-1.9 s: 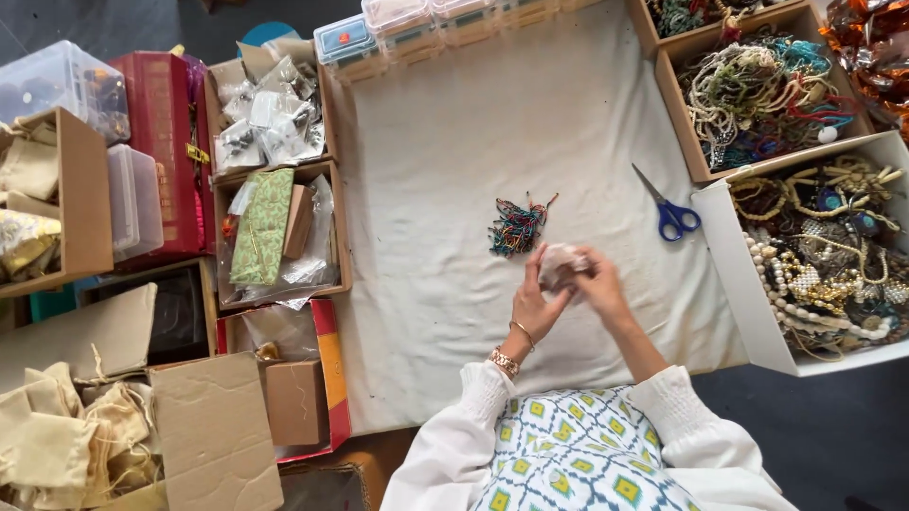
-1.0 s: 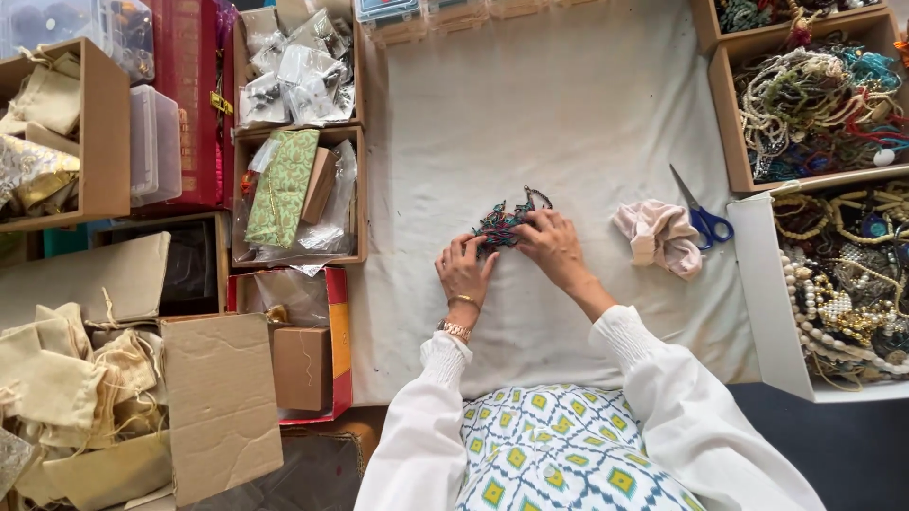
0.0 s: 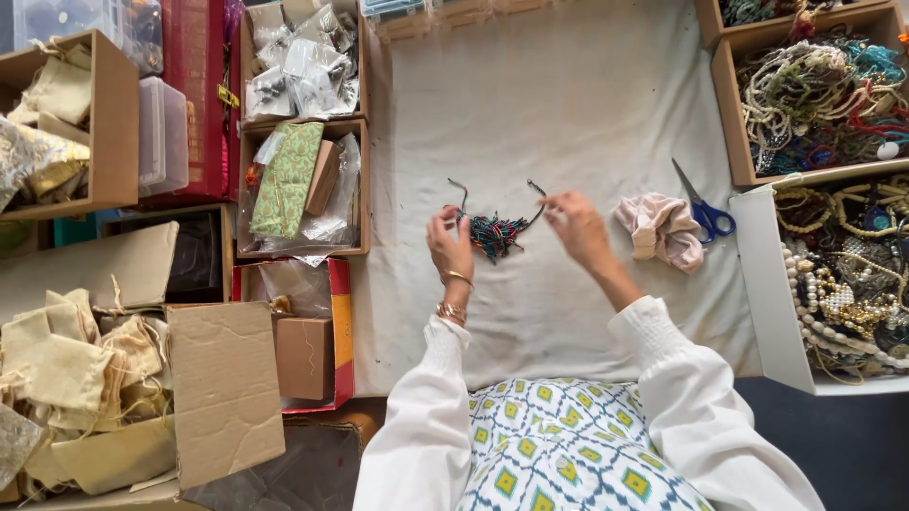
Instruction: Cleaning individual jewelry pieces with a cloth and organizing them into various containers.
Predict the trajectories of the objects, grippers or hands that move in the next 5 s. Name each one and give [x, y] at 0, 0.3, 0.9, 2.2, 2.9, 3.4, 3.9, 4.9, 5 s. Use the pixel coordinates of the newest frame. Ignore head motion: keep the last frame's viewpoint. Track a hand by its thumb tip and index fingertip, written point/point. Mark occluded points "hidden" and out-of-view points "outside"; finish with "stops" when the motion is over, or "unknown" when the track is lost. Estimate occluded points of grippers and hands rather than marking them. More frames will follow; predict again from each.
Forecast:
multicolored beaded fringe necklace: [496, 233] [504, 233] [519, 222] [565, 185] [577, 166] [584, 177] [546, 191] [523, 190] [519, 206]
left hand: [468, 216]/[457, 208] [501, 242]/[494, 229] [524, 223]/[517, 209] [507, 224]/[503, 222] [562, 223]/[545, 196] [494, 209]/[487, 196] [448, 189]/[450, 189] [430, 193]/[432, 196] [431, 197]/[432, 200]
right hand: [543, 215]/[540, 204] [533, 235]/[536, 227] [531, 201]/[534, 201] [647, 122]/[646, 127] [629, 124]/[628, 126] [670, 127]/[669, 128] [647, 166]/[640, 167] [618, 172]/[614, 180] [607, 188]/[603, 193]

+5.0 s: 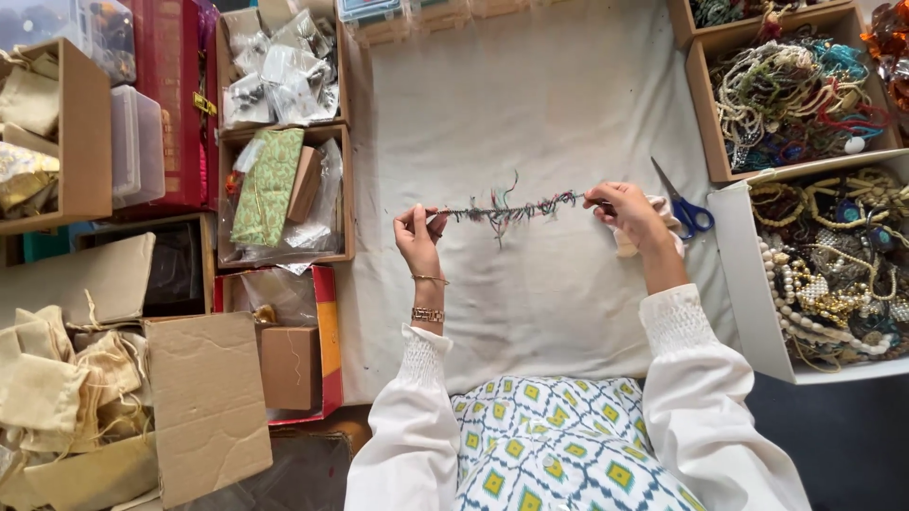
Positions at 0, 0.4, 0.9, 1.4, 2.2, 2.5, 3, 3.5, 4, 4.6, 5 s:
multicolored beaded fringe necklace: [506, 213] [518, 207] [515, 210] [504, 185] [513, 205] stops
left hand: [416, 206]/[418, 208] [420, 206]/[422, 207] [425, 209]/[428, 209] [415, 179]/[418, 180] [463, 266]/[452, 257] [505, 244]/[503, 235] stops
right hand: [592, 192]/[589, 197] [606, 177]/[601, 184] [597, 188]/[595, 194] [599, 156]/[595, 160] [585, 209]/[580, 199] [545, 225]/[542, 213] [561, 185]/[565, 188] [542, 210]/[539, 206] [568, 180]/[574, 166] [560, 215]/[564, 211] [570, 183]/[566, 174]

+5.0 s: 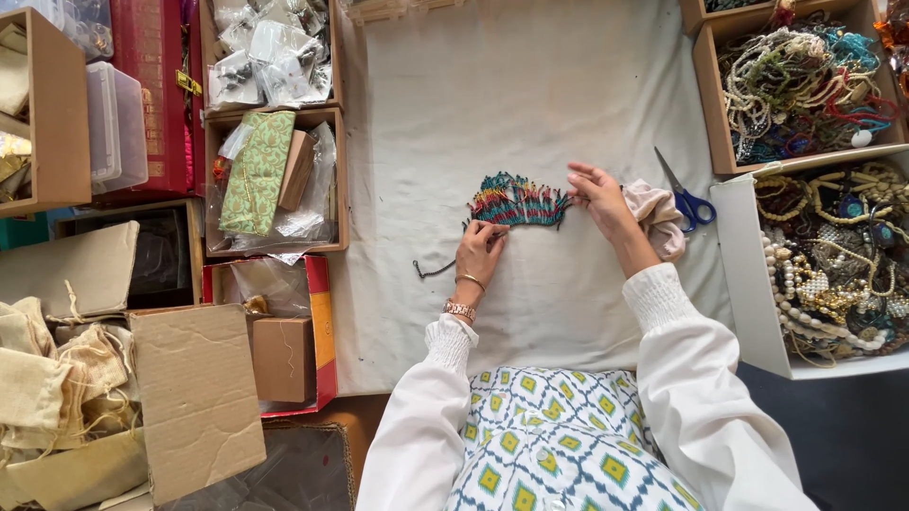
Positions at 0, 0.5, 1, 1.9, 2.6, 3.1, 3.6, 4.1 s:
multicolored beaded fringe necklace: [516, 202] [515, 202] [513, 202] [513, 202] [511, 197] [506, 181] stops
left hand: [505, 237]/[505, 230] [504, 237]/[504, 230] [504, 237]/[504, 229] [501, 241]/[500, 230] [456, 231]/[451, 234] [433, 189]/[422, 187] stops
right hand: [573, 175]/[569, 166] [562, 216]/[565, 211] [568, 198]/[576, 204] [575, 208]/[570, 190] [587, 193]/[591, 190] [589, 148]/[594, 149] [587, 170]/[553, 161] [588, 163]/[570, 156]

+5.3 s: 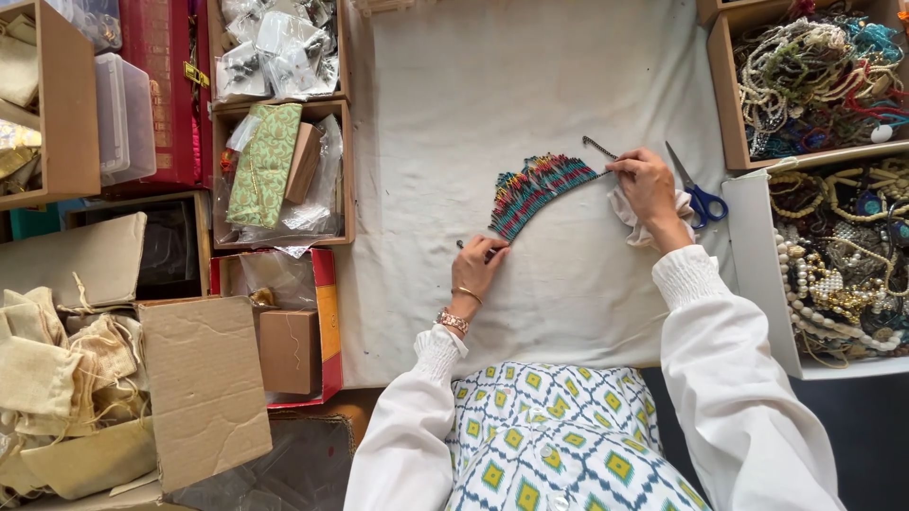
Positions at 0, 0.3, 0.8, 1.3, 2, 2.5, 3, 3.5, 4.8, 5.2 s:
multicolored beaded fringe necklace: [535, 187] [539, 189] [544, 181] [547, 182] [554, 183] [553, 185] [550, 195] [557, 189] [583, 194] [574, 193]
pale pink cloth: [642, 216] [641, 211] [539, 229] [555, 196] [546, 223] [545, 227] [618, 202] [625, 202] [662, 132] [619, 185]
left hand: [508, 249]/[503, 244] [514, 260]/[509, 241] [529, 275]/[514, 246] [528, 271]/[520, 239] [523, 269]/[515, 242] [522, 268]/[518, 238] [511, 255]/[505, 249] [521, 229]/[515, 225] [517, 229]/[517, 232] [517, 232]/[515, 237]
right hand: [615, 169]/[610, 166] [639, 206]/[656, 186] [549, 235]/[525, 221] [567, 206]/[548, 189] [537, 247]/[529, 230] [545, 249]/[528, 234] [595, 201]/[601, 182] [598, 192]/[600, 180] [628, 133]/[645, 124] [587, 206]/[573, 186]

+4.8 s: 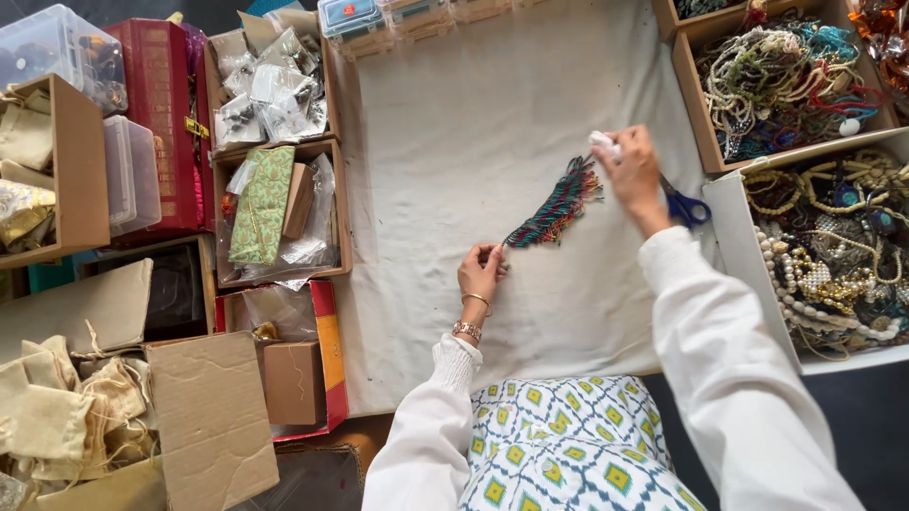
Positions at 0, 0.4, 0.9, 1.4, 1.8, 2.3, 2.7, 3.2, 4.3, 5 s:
multicolored beaded fringe necklace: [560, 207] [551, 207] [565, 193] [568, 199] [564, 211] [549, 222] [528, 214] [506, 211] [497, 195] [489, 134]
pale pink cloth: [605, 145] [571, 196] [552, 209] [553, 218] [603, 200] stops
left hand: [499, 246]/[500, 249] [500, 249]/[499, 253] [496, 250]/[495, 252] [496, 249]/[496, 251] [497, 248]/[497, 252] [497, 233]/[493, 236] [470, 210]/[465, 212] [446, 193]/[443, 196] [427, 203]/[428, 207] [423, 169]/[419, 166]
right hand: [595, 147]/[611, 138] [564, 218]/[549, 201] [554, 232]/[539, 218] [558, 244]/[540, 233] [617, 204]/[616, 188] [574, 208]/[569, 198] [581, 205]/[580, 193] [557, 193]/[556, 181] [583, 162]/[582, 169] [576, 137]/[578, 140]

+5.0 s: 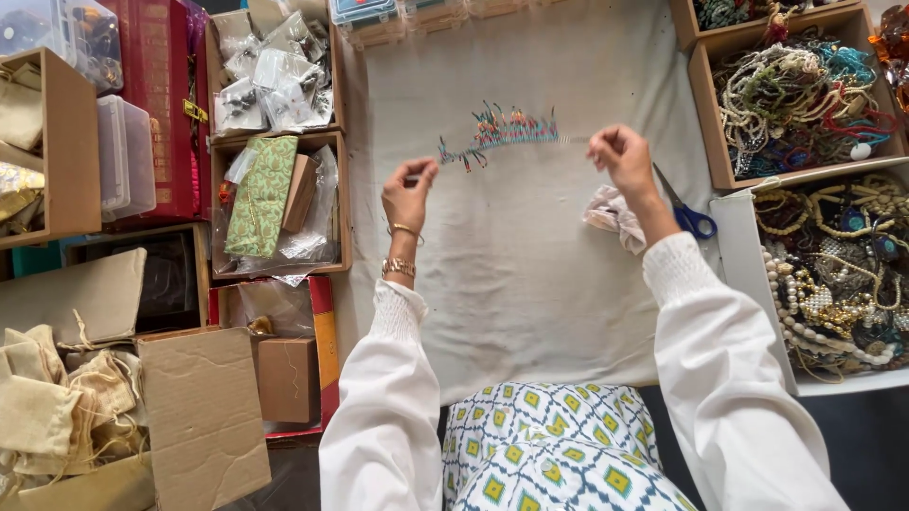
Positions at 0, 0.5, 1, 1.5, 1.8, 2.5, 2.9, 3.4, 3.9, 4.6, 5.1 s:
multicolored beaded fringe necklace: [504, 132] [505, 163] [510, 171] [510, 174] [508, 176] [505, 178] [522, 180] [528, 187] [542, 194] [543, 189] [546, 182]
left hand: [435, 165]/[430, 161] [464, 238]/[457, 230] [501, 266]/[495, 255] [520, 279]/[517, 271] [534, 280]/[509, 266] [515, 291]/[503, 268] [490, 271]/[486, 262] [475, 258]/[467, 250] [472, 231]/[466, 225] [452, 226]/[445, 223] [452, 226]/[444, 222]
right hand: [593, 140]/[594, 143] [580, 214]/[582, 207] [549, 257]/[551, 245] [531, 281]/[526, 271] [545, 223]/[540, 215] [536, 184]/[518, 182] [566, 181]/[563, 185] [551, 194]/[547, 186] [575, 200]/[581, 196] [544, 234]/[561, 175] [515, 223]/[514, 185]

